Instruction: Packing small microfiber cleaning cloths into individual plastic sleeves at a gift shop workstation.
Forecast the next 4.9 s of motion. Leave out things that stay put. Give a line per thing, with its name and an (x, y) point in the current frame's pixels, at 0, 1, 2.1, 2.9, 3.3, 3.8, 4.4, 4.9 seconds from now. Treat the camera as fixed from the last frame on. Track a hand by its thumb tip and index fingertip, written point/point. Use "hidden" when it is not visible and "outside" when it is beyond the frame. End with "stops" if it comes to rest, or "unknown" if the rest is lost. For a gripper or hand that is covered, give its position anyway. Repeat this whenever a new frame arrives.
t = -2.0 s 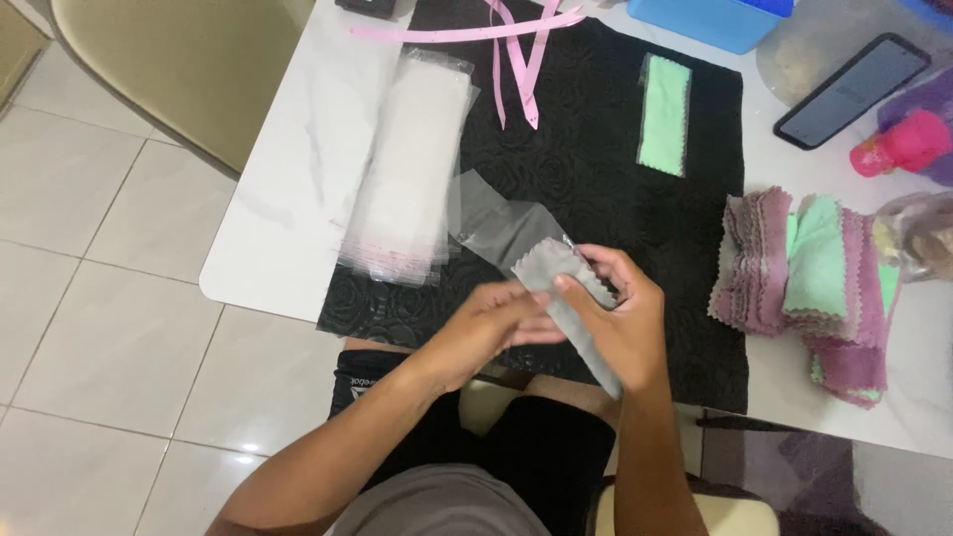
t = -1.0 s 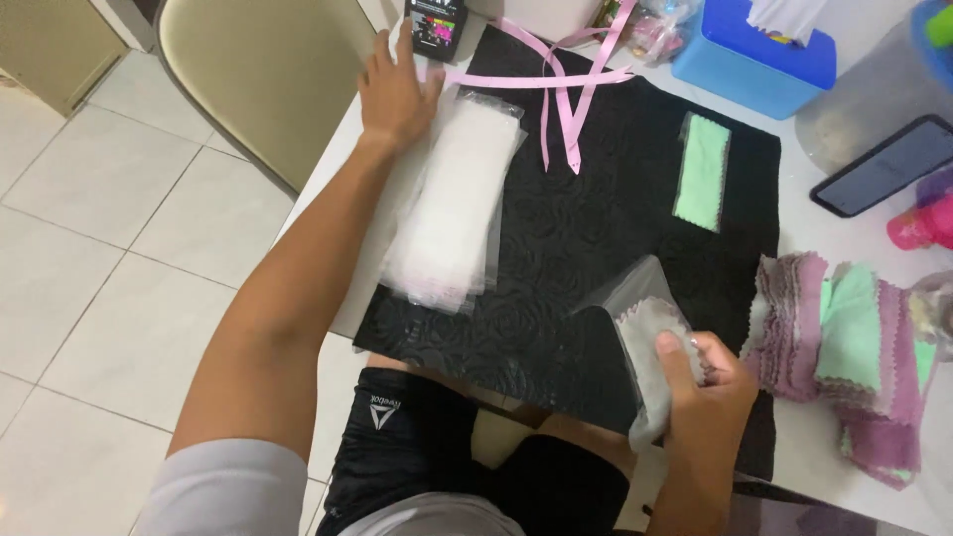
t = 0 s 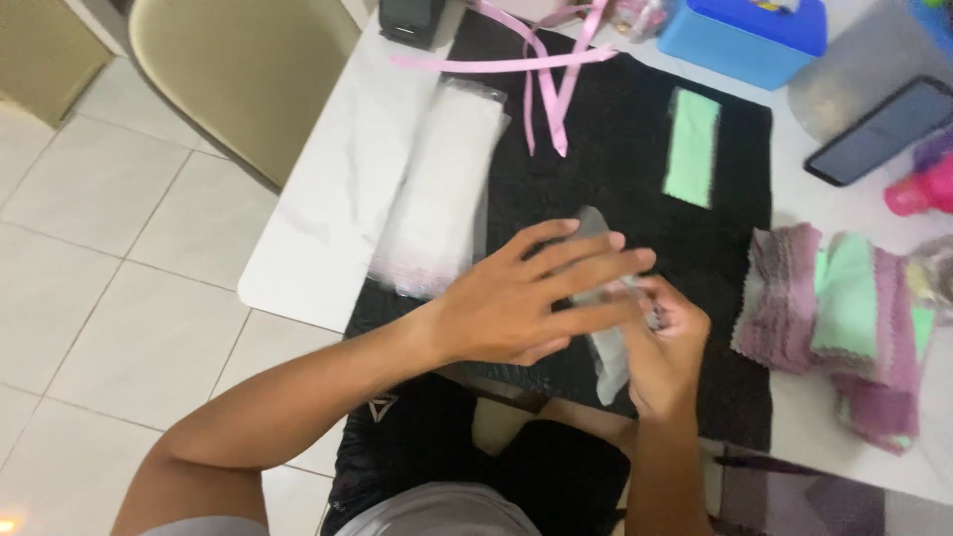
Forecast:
grey and purple microfiber cloth: (608, 345) (616, 318) (589, 316) (633, 300) (595, 312) (568, 301) (582, 330) (592, 350)
clear plastic sleeve: (599, 246) (533, 356) (521, 404) (558, 373) (560, 375) (552, 366) (567, 384) (585, 386)
left hand: (584, 325)/(642, 302) (578, 301)/(588, 284) (567, 331)/(547, 343) (594, 338)/(602, 308) (586, 334)/(590, 313) (580, 329)/(556, 294) (588, 359)/(585, 314) (592, 359)/(589, 329)
right hand: (605, 286)/(608, 298) (699, 328)/(697, 260) (622, 335)/(637, 266) (639, 305)/(662, 274) (635, 305)/(677, 256) (594, 333)/(598, 326) (612, 337)/(617, 332) (620, 350)/(625, 347)

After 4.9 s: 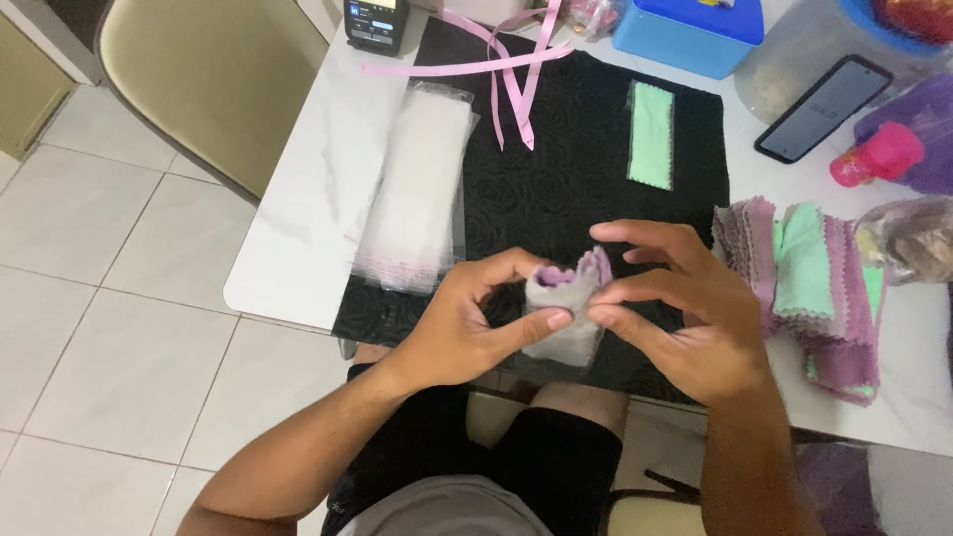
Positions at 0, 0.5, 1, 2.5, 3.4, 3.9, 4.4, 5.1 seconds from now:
grey and purple microfiber cloth: (566, 310) (575, 329) (566, 340) (591, 277) (580, 316) (570, 300) (560, 331) (615, 319)
clear plastic sleeve: (561, 342) (576, 363) (564, 361) (590, 291) (561, 341) (559, 324) (557, 357) (632, 306)
left hand: (566, 316)/(561, 290) (575, 332)/(584, 275) (566, 307)/(571, 291) (624, 324)/(606, 227) (568, 280)/(574, 268) (563, 262)/(553, 260) (550, 274)/(557, 263) (528, 248)/(544, 239)
right hand: (591, 308)/(595, 305) (601, 308)/(605, 302) (606, 297)/(610, 294) (629, 243)/(637, 244) (613, 262)/(629, 238) (577, 283)/(588, 264) (566, 302)/(567, 303) (832, 350)/(712, 311)

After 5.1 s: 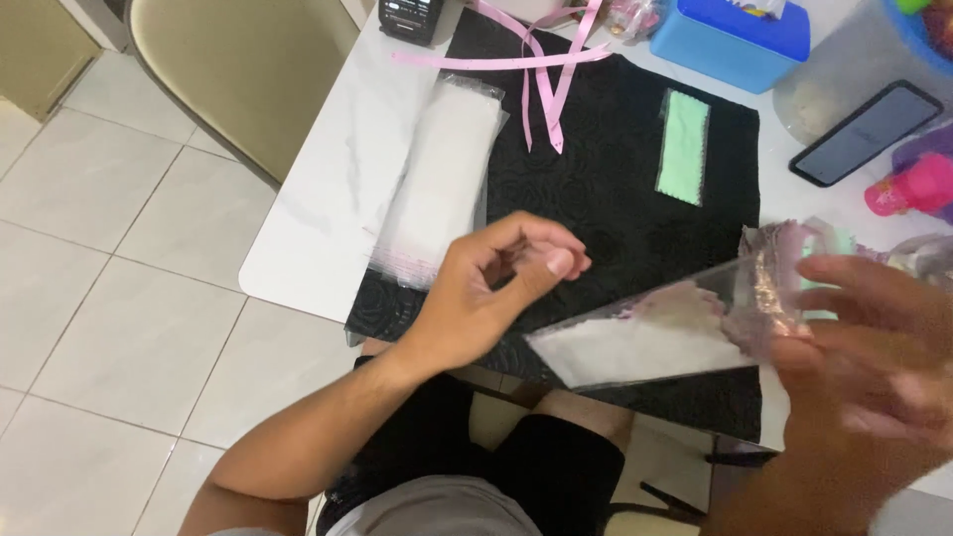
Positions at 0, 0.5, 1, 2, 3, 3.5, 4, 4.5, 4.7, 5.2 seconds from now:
grey and purple microfiber cloth: (643, 339) (659, 340) (674, 363) (649, 355) (639, 351) (639, 355) (689, 324) (635, 293) (639, 286) (627, 310)
clear plastic sleeve: (663, 328) (674, 334) (691, 361) (667, 350) (656, 347) (656, 350) (703, 322) (656, 267) (660, 264) (631, 305)
left hand: (565, 262)/(580, 253) (398, 19)/(404, 18) outside outside outside (452, 1)/outside outside (699, 215)/(713, 212) (699, 212)/(707, 220) (649, 228)/(684, 242)
right hand: (883, 398)/(747, 341) (807, 323)/(798, 322) (835, 368)/(824, 366) (785, 331)/(781, 337) (761, 338)/(739, 338) (757, 334)/(746, 345) (856, 293)/(842, 319) (734, 254)/(771, 196) (712, 254)/(731, 225) (697, 268)/(697, 266)

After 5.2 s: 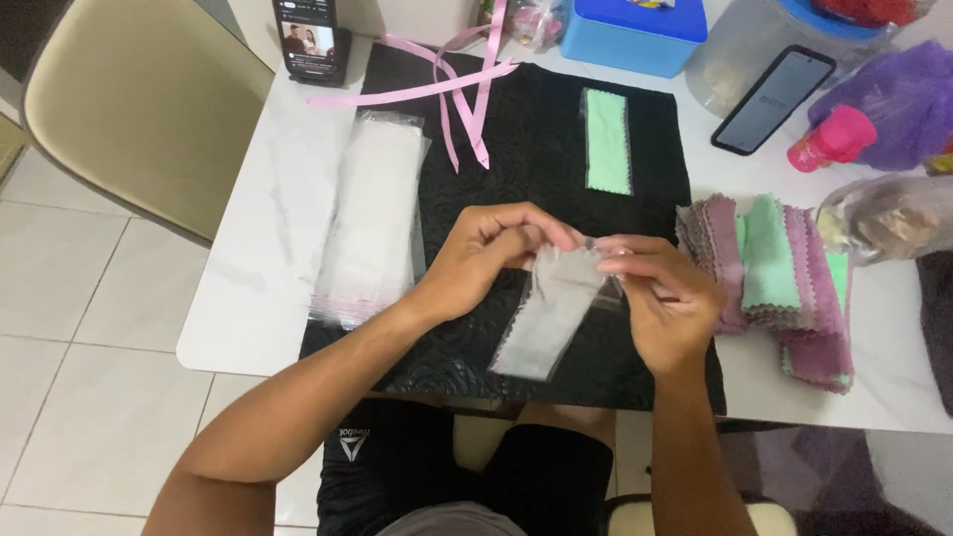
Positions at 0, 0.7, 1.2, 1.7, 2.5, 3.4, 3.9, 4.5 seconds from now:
grey and purple microfiber cloth: (548, 313) (561, 260) (568, 267) (649, 152) (637, 115) (655, 113) (657, 138) (657, 138)
clear plastic sleeve: (551, 307) (565, 255) (568, 264) (649, 150) (638, 112) (656, 110) (657, 138) (657, 138)
grey and purple microfiber cloth: hidden hidden hidden hidden hidden hidden (705, 258) (737, 242)
left hand: (544, 232)/(579, 241) (605, 277)/(593, 216) (571, 223)/(562, 224) (546, 287)/(544, 250) (553, 286)/(550, 250) (552, 285)/(550, 250) (550, 290)/(549, 255) (529, 364)/(532, 307)
right hand: (605, 260)/(603, 259) (621, 238)/(592, 223) (589, 231)/(586, 228) (664, 107)/(684, 89) (631, 125)/(651, 97) (606, 133)/(632, 110) (700, 207)/(721, 215) (800, 207)/(800, 216)

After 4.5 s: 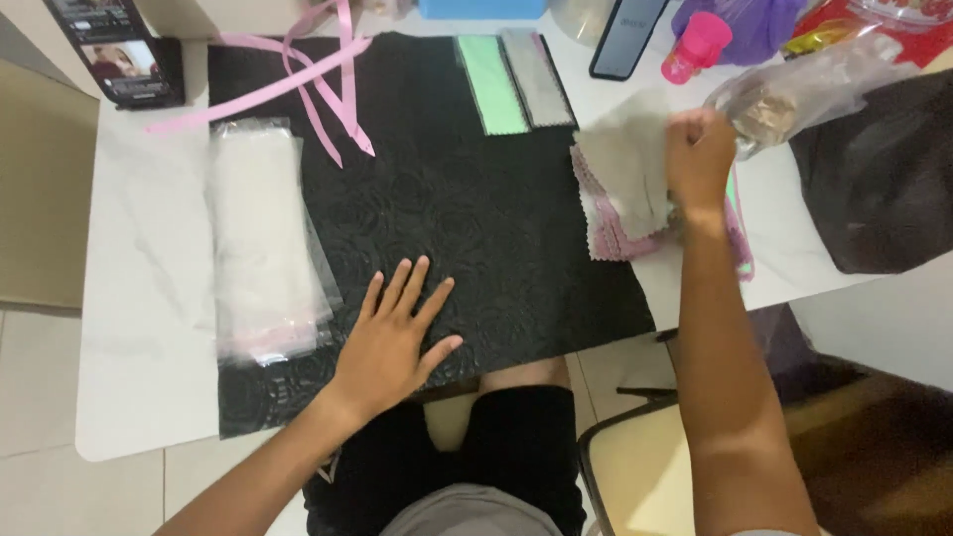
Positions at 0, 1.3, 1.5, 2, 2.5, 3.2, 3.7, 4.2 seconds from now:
grey and purple microfiber cloth: (631, 167) (443, 308) (450, 306) (449, 301) (442, 299) stops
clear plastic sleeve: hidden hidden hidden hidden hidden hidden (288, 295) (399, 311)
left hand: (461, 341)/(450, 284) (411, 339)/(409, 328) (406, 310)/(390, 305) (397, 296)/(375, 294) (458, 344)/(446, 284) (261, 295)/(241, 274) (296, 318)/(210, 263) (376, 364)/(345, 317)
right hand: (676, 120)/(679, 128) (518, 315)/(512, 309) (512, 294)/(515, 300) (506, 284)/(523, 299) (459, 341)/(464, 279) (482, 325)/(480, 298) (435, 347)/(427, 329) (422, 346)/(414, 337)

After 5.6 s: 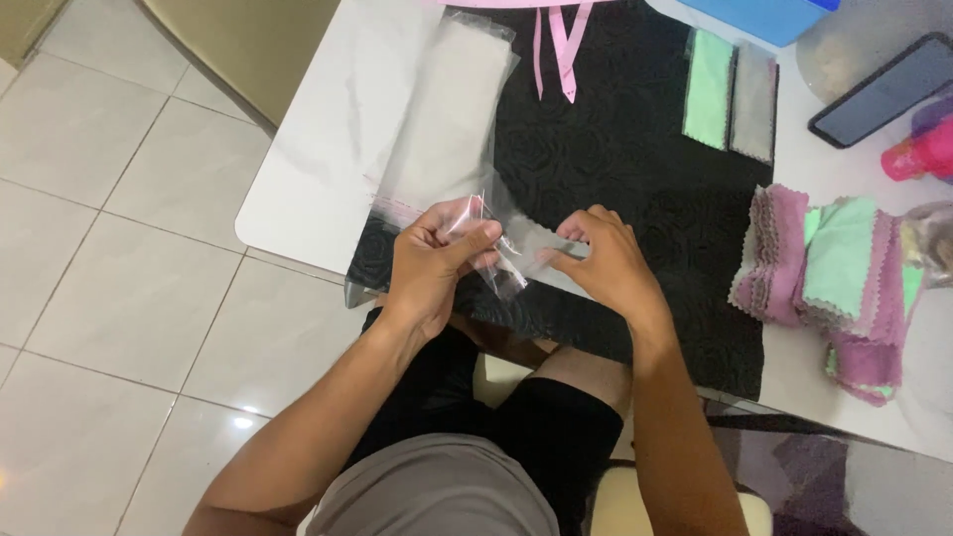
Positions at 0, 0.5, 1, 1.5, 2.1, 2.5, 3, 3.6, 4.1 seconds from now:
grey and purple microfiber cloth: (557, 256) (584, 270) (607, 305) (585, 305) (577, 311) (574, 305) (574, 300) (569, 270) (568, 268)
clear plastic sleeve: (488, 238) (495, 220) (521, 225) (518, 224) (517, 229) (522, 227) (537, 239) (545, 241) (547, 248)
left hand: (497, 227)/(482, 206) (493, 211)/(483, 205) (522, 218)/(501, 203) (552, 247)/(550, 226) (570, 274)/(571, 240) (549, 266)/(558, 235) (557, 274)/(568, 260) (577, 291)/(592, 284) (572, 297)/(588, 294)
right hand: (546, 256)/(560, 240) (553, 259)/(572, 235) (590, 275)/(598, 272) (569, 269)/(583, 296) (583, 266)/(607, 241) (573, 286)/(597, 242) (576, 288)/(601, 247) (584, 274)/(600, 249) (596, 282)/(607, 250)

